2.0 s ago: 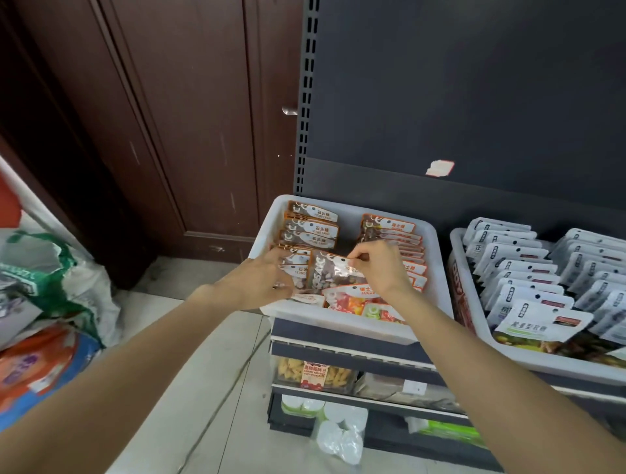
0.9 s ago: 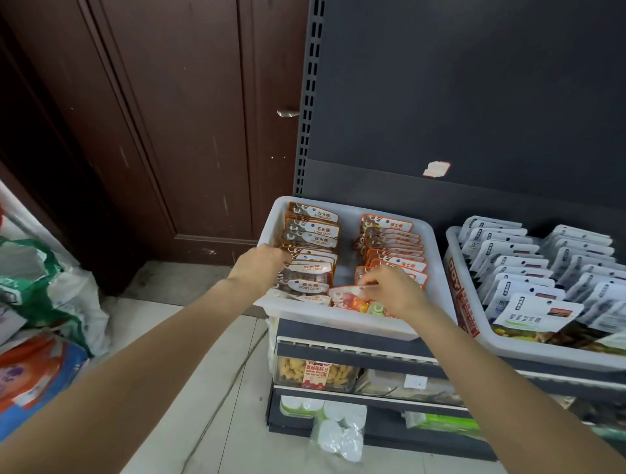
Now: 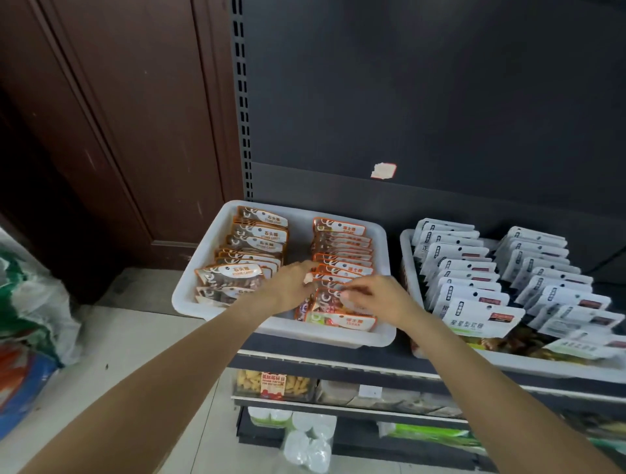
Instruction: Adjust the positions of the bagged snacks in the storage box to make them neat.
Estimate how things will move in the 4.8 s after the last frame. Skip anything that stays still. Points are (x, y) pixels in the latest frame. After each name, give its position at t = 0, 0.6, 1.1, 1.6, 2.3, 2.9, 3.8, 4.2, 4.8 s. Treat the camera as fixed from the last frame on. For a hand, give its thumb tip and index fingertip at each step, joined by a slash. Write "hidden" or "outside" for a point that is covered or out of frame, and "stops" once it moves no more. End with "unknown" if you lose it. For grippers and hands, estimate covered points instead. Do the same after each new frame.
orange fruit candy packet: (331, 291) (346, 307) (346, 307) (346, 307) (345, 274) (339, 273) (341, 269) (342, 266) (347, 241)
row of orange candy packets: (341, 262) (340, 272) (341, 272) (341, 272) (344, 283) (341, 278) (341, 280) (341, 277) (339, 287)
left hand: (320, 282)/(322, 264) (325, 242)/(324, 238) (322, 218)/(323, 234) (315, 241)/(315, 250) (318, 251)/(325, 253) (323, 234)/(340, 250) (321, 265)/(321, 261) (332, 240)/(331, 239) (323, 241)/(323, 240)
right hand: (344, 293)/(340, 293) (350, 239)/(344, 235) (360, 243)/(359, 218) (364, 256)/(359, 237) (364, 267)/(357, 260) (349, 271)/(354, 249) (370, 292)/(369, 270) (350, 281)/(359, 256) (354, 261)/(351, 254)

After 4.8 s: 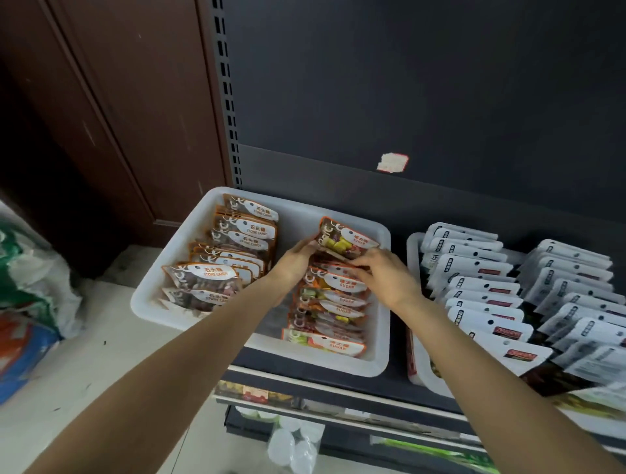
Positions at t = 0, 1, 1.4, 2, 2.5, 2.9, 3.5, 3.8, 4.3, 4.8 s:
orange fruit candy packet: (344, 241) (342, 228) stops
row of orange candy packets: (332, 293) (332, 291) (335, 291) (334, 288) (333, 288) (342, 273) stops
row of brown candy packets: (233, 248) (233, 248) (233, 248) (233, 248) (233, 248) (235, 251) (245, 254) (242, 254) (240, 253) (235, 255)
left hand: (315, 241)/(316, 239) (319, 267)/(314, 239) (328, 262)/(330, 244) (332, 232)/(328, 218) (314, 242)/(322, 217) (211, 240)/(219, 212) (221, 218)/(228, 192) (215, 215)/(217, 186) (213, 221)/(221, 193) (205, 233)/(218, 211)
right hand: (349, 267)/(347, 258) (354, 282)/(358, 251) (358, 274)/(363, 247) (359, 256)/(368, 231) (347, 252)/(357, 225) (253, 245)/(266, 208) (276, 215)/(270, 218) (272, 213)/(281, 207) (256, 224)/(269, 198) (250, 239)/(261, 224)

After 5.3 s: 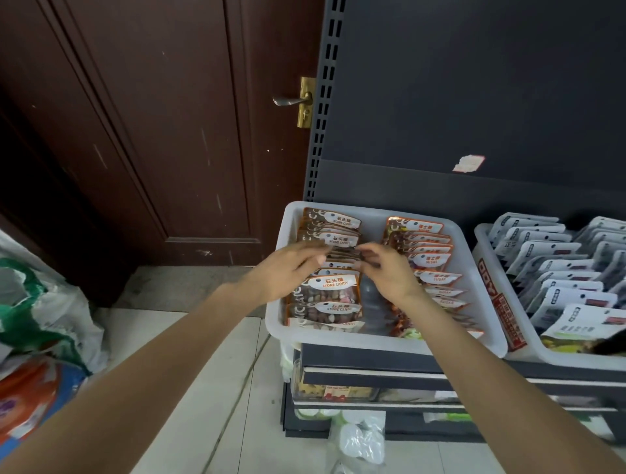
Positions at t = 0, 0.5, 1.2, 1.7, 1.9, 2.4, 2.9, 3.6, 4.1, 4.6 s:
brown stone candy packet: (326, 287) (341, 288) (332, 281) (333, 278) (336, 269) (329, 271) stops
left hand: (324, 257)/(332, 244) (335, 283)/(338, 283) (322, 269)/(319, 256) (317, 254)/(319, 255) (312, 270)/(320, 268) (324, 266)/(322, 232) (312, 235)/(298, 200) (320, 241)/(311, 207) (312, 289)/(313, 254) (318, 304)/(319, 291)
right hand: (356, 265)/(354, 247) (351, 252)/(348, 250) (350, 283)/(353, 260) (366, 270)/(362, 269) (366, 279)/(359, 271) (360, 263)/(359, 250) (352, 245)/(350, 230) (333, 230)/(349, 210) (337, 288)/(340, 257) (347, 284)/(345, 265)

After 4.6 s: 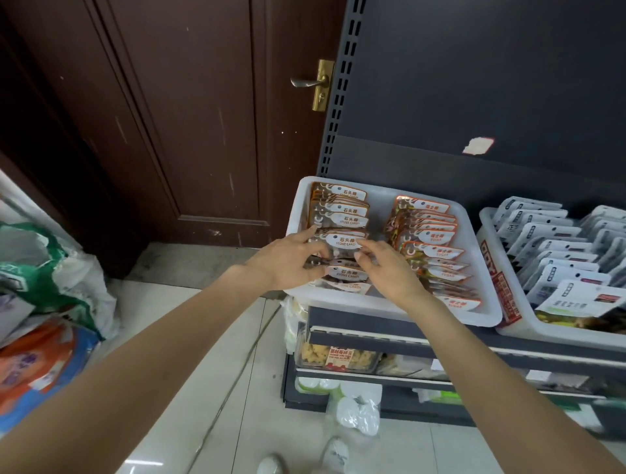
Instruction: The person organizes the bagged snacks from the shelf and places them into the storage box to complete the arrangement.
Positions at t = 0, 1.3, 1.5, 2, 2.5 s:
left hand: (328, 265)/(329, 255) (341, 236)/(338, 210) (338, 214)/(336, 194) (325, 201)/(325, 181) (370, 237)/(367, 208)
right hand: (356, 250)/(354, 234) (361, 236)/(358, 211) (372, 216)/(378, 198) (353, 212)/(365, 186) (404, 243)/(410, 217)

